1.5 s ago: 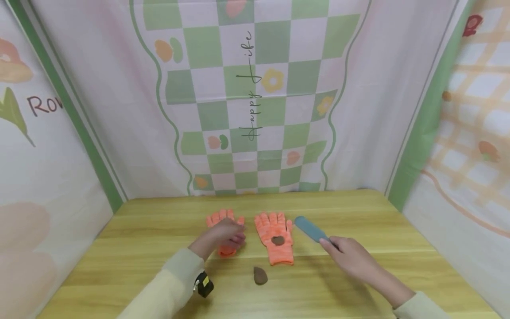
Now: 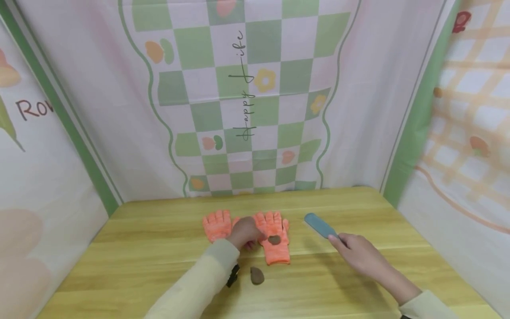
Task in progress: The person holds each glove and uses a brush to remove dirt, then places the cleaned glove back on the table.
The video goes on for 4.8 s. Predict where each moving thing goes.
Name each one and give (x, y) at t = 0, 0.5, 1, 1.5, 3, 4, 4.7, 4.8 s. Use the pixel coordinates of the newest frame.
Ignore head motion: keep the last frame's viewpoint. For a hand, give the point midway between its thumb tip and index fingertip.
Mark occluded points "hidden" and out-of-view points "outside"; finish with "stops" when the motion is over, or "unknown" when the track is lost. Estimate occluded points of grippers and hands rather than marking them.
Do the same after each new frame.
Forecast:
blue-gray cleaning brush: (328, 231) (329, 232) (328, 233) (327, 233) (315, 233) (296, 235) (288, 241) (287, 241)
orange knit glove: (273, 237) (273, 237) (269, 235) (268, 233) (263, 232) (262, 238) (259, 243) (259, 243)
brown clump of dirt: (274, 239) (273, 239) (269, 236) (268, 234) (264, 227) (263, 233) (262, 237) (261, 237)
left hand: (272, 239) (271, 238) (268, 233) (268, 229) (266, 224) (265, 233) (263, 238) (263, 239)
right hand: (345, 244) (346, 244) (345, 244) (343, 245) (333, 246) (316, 249) (309, 254) (308, 254)

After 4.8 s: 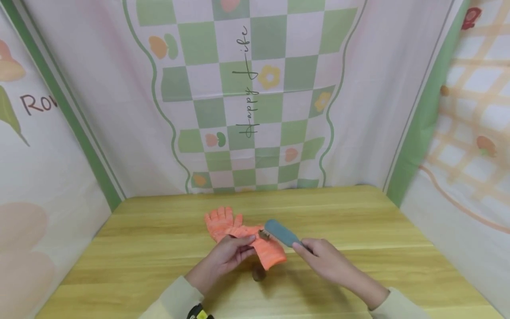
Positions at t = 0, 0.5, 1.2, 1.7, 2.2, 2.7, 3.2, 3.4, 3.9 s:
blue-gray cleaning brush: (289, 238) (284, 241) (278, 246) (280, 247) (288, 241) (276, 246) (278, 246) (279, 246) (283, 251)
orange knit glove: (261, 240) (260, 242) (250, 245) (249, 245) (248, 246) (249, 247) (249, 246) stops
brown clump of dirt: (264, 235) (262, 236) (253, 239) stops
left hand: (266, 236) (265, 238) (255, 237) (253, 237) (253, 239) (255, 240) (252, 240) (251, 239) (249, 237)
right hand: (311, 252) (306, 255) (299, 259) (301, 260) (309, 254) (299, 259) (299, 260) (300, 260) (304, 262)

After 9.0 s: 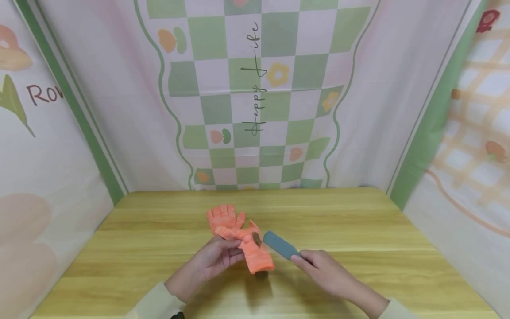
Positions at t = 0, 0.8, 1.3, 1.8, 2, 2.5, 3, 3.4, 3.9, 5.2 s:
blue-gray cleaning brush: (288, 251) (279, 244) (282, 247) (285, 252) (286, 249) (289, 238) (277, 243) (281, 244) (288, 250) (281, 243)
brown clump of dirt: (257, 238) (258, 242) (261, 245) (265, 253) hidden hidden hidden hidden hidden hidden
right hand: (310, 265) (300, 258) (303, 262) (307, 266) (309, 263) (309, 253) (299, 256) (302, 258) (310, 262) (302, 257)

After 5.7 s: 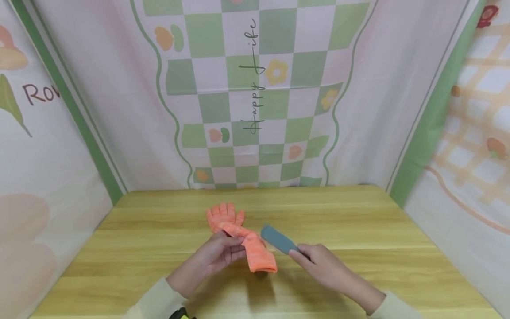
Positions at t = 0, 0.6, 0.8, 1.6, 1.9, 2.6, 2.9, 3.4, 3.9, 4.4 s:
blue-gray cleaning brush: (286, 245) (282, 235) (277, 241) (285, 251) (291, 240) (282, 241) (284, 246) (291, 234) (277, 243) (282, 247)

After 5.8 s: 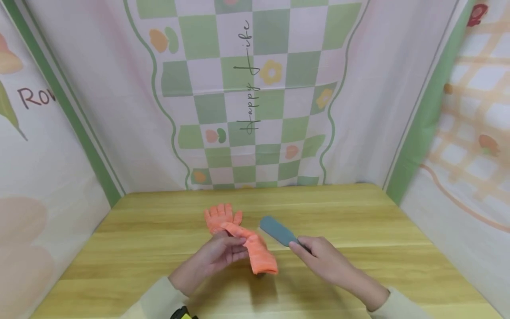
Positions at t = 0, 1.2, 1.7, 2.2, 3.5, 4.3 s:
blue-gray cleaning brush: (285, 237) (296, 235) (283, 224) (268, 222) (264, 230) (275, 214)
orange knit glove: (254, 244) (253, 242) (255, 243) (259, 246) (263, 244) (267, 230)
left hand: (258, 238) (255, 238) (258, 238) (265, 239) (269, 241) (269, 245)
right hand: (308, 252) (313, 249) (300, 240) (281, 240) (273, 246) (287, 231)

